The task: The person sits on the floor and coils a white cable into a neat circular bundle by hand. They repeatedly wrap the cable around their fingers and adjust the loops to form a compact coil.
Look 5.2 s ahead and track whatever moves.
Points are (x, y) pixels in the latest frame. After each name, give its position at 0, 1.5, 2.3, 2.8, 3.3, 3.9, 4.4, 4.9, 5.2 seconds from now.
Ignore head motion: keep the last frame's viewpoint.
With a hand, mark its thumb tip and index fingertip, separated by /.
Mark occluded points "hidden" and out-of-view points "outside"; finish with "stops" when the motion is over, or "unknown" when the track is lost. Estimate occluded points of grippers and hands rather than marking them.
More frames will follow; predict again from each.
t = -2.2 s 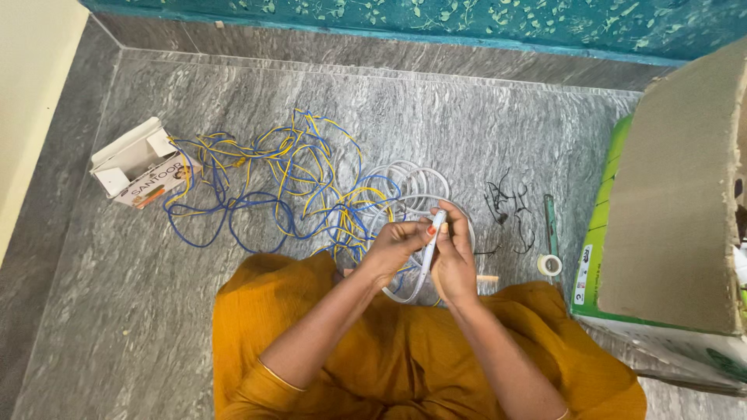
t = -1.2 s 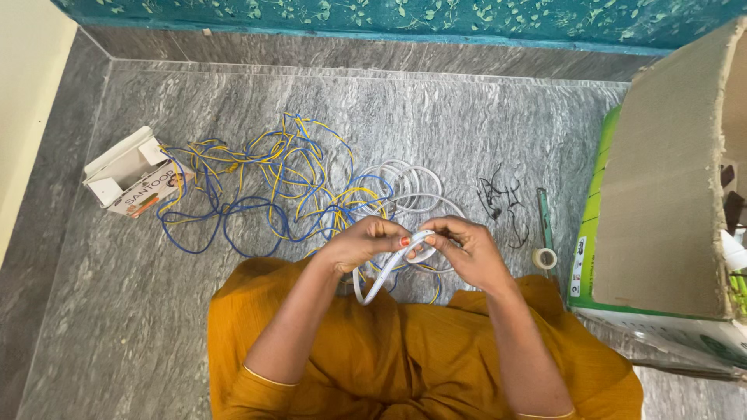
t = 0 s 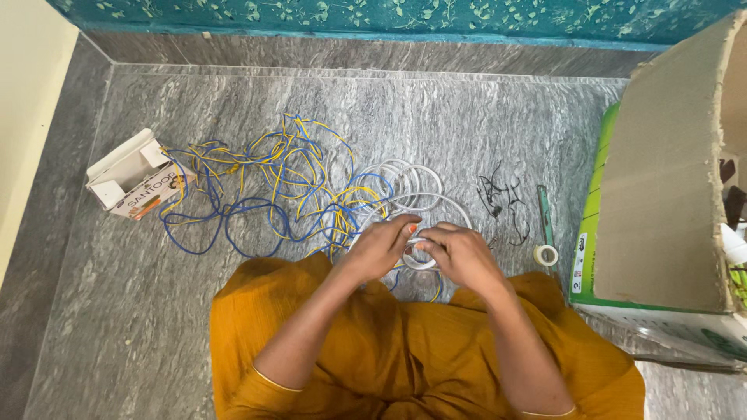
white flat cable: (419, 249) (401, 209) (408, 226) (408, 219) (423, 209) (425, 228) (424, 231) (432, 212) (427, 210)
left hand: (413, 227)/(418, 218) (388, 203)/(385, 209) (409, 226)/(401, 219) (404, 215)/(402, 210) (402, 216)/(410, 211) (413, 236)/(407, 228) (419, 232)/(419, 224) (411, 221)/(415, 212) (408, 222)/(407, 215)
right hand: (421, 245)/(420, 235) (406, 227)/(398, 220) (422, 232)/(417, 227) (432, 224)/(419, 222) (450, 218)/(436, 218) (434, 242)/(436, 210) (430, 236)/(435, 230) (458, 212)/(444, 216) (452, 218)/(438, 219)

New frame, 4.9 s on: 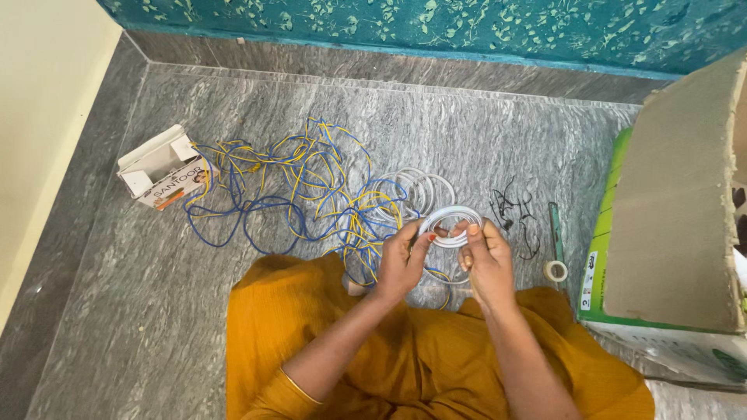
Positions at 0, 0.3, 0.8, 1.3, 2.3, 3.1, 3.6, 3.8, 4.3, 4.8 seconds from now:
white flat cable: (451, 226) (445, 223) (432, 219) (450, 238) (452, 243) (452, 231) (442, 230) (444, 237) (437, 256) (439, 246)
left hand: (430, 233)/(433, 225) (426, 234)/(424, 227) (413, 222)/(421, 225) (431, 240)/(434, 232) (436, 232)/(430, 241) (431, 242)/(430, 243) (425, 227)/(432, 230) (426, 237)/(427, 233) (432, 249)/(430, 238) (428, 233)/(431, 226)
right hand: (476, 227)/(462, 230) (468, 233)/(455, 233) (441, 229)/(429, 222) (458, 239)/(452, 226) (458, 240)/(459, 227) (465, 226)/(458, 217) (452, 229)/(446, 223) (447, 247)/(447, 221) (446, 261)/(444, 251) (458, 249)/(443, 244)

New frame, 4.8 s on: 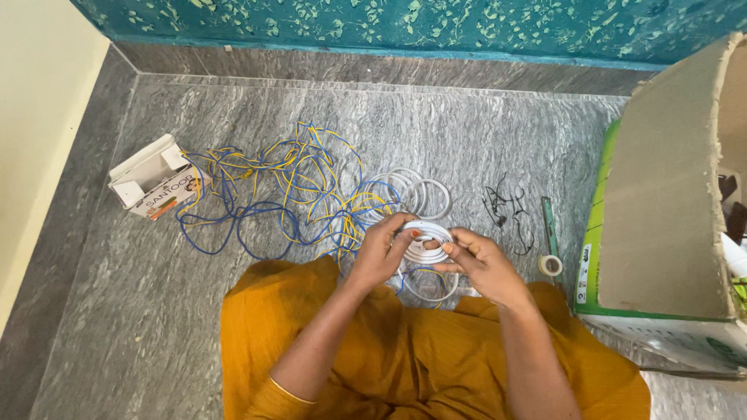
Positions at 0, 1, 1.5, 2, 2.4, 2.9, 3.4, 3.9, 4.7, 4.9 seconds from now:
white flat cable: (426, 241) (431, 212) (404, 218) (401, 214) (420, 233) (431, 221) (432, 216) (435, 215) (447, 210) (439, 214)
left hand: (414, 229)/(418, 222) (417, 242)/(433, 230) (399, 225)/(423, 212) (383, 210)/(383, 191) (406, 226)/(405, 201) (401, 214)/(406, 197) (393, 212)/(409, 208) (398, 213)/(404, 205) (412, 227)/(426, 214) (408, 225)/(426, 215)
right hand: (446, 244)/(431, 240) (452, 231)/(441, 223) (413, 241)/(416, 223) (443, 244)/(452, 198) (430, 248)/(433, 227) (440, 238)/(435, 224) (447, 231)/(438, 220) (449, 229)/(441, 219) (453, 229)/(451, 216) (444, 233)/(441, 218)

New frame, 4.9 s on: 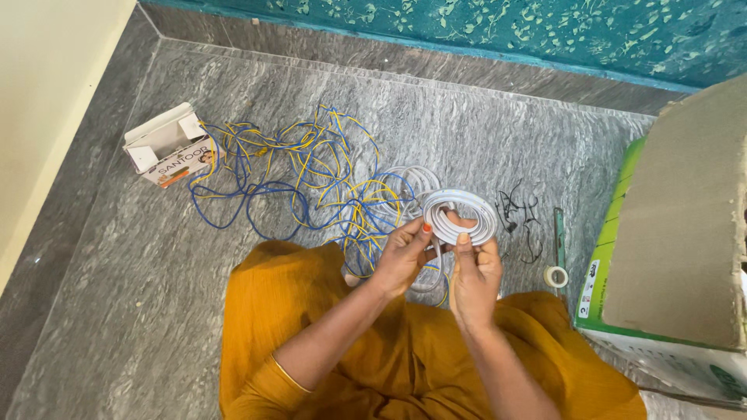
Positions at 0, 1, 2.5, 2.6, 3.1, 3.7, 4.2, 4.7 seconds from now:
white flat cable: (460, 217) (449, 216) (453, 233) (451, 231) (457, 239) (456, 243) stops
left hand: (427, 225)/(446, 217) (423, 221)/(434, 216) (432, 236)/(439, 227) (432, 233)/(438, 225) (437, 239)/(445, 229) (440, 244)/(446, 236) (436, 242)/(441, 230) (441, 243)/(441, 230)
right hand: (465, 237)/(462, 222) (457, 231)/(447, 219) (487, 235)/(486, 221) (485, 231)/(482, 219) (485, 235)/(485, 228) (476, 236)/(476, 227) (473, 233)/(466, 231) (455, 246)/(457, 236)

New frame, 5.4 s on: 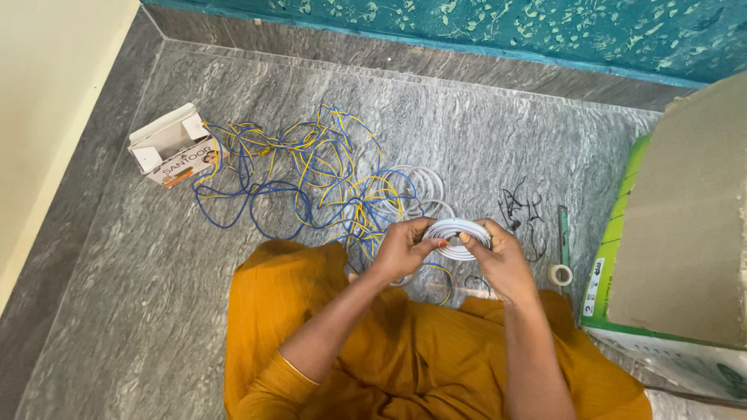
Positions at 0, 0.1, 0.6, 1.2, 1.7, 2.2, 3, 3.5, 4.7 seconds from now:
white flat cable: (456, 238) (456, 240) (453, 246) (616, 249) outside (623, 302) (529, 269) (487, 254) (473, 236)
left hand: (444, 242)/(445, 232) (442, 245)/(440, 236) (449, 252)/(445, 244) (423, 256)/(438, 243) (474, 100)/(478, 103) outside (522, 271)/(541, 233) (471, 254)/(481, 243) (456, 237)/(461, 224)
right hand: (461, 236)/(461, 232) (458, 243)/(459, 235) (451, 249)/(460, 245) (672, 252)/(650, 250) outside (651, 296)/(625, 296) (541, 265)/(532, 263) (497, 263)/(494, 251) (512, 247)/(512, 235)

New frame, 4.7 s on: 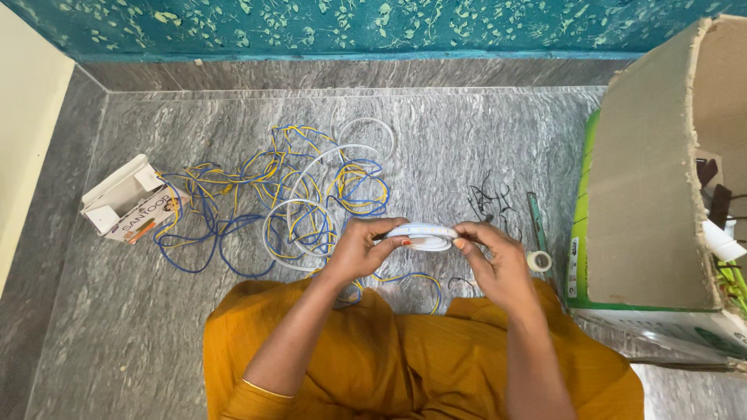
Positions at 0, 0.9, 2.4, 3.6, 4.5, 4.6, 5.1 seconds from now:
white flat cable: (421, 236) (416, 234) (425, 243) (414, 249) (420, 260) (419, 250) (409, 239)
left hand: (405, 240)/(409, 226) (399, 239)/(402, 223) (407, 248)/(413, 234) (396, 229)/(397, 222) (411, 262)/(411, 248) (409, 253)/(409, 240) (394, 234)/(394, 220)
right hand: (459, 241)/(458, 229) (452, 240)/(452, 227) (436, 251)/(431, 229) (426, 255)/(426, 237) (428, 261)/(419, 242) (432, 254)/(432, 221) (439, 248)/(436, 228)

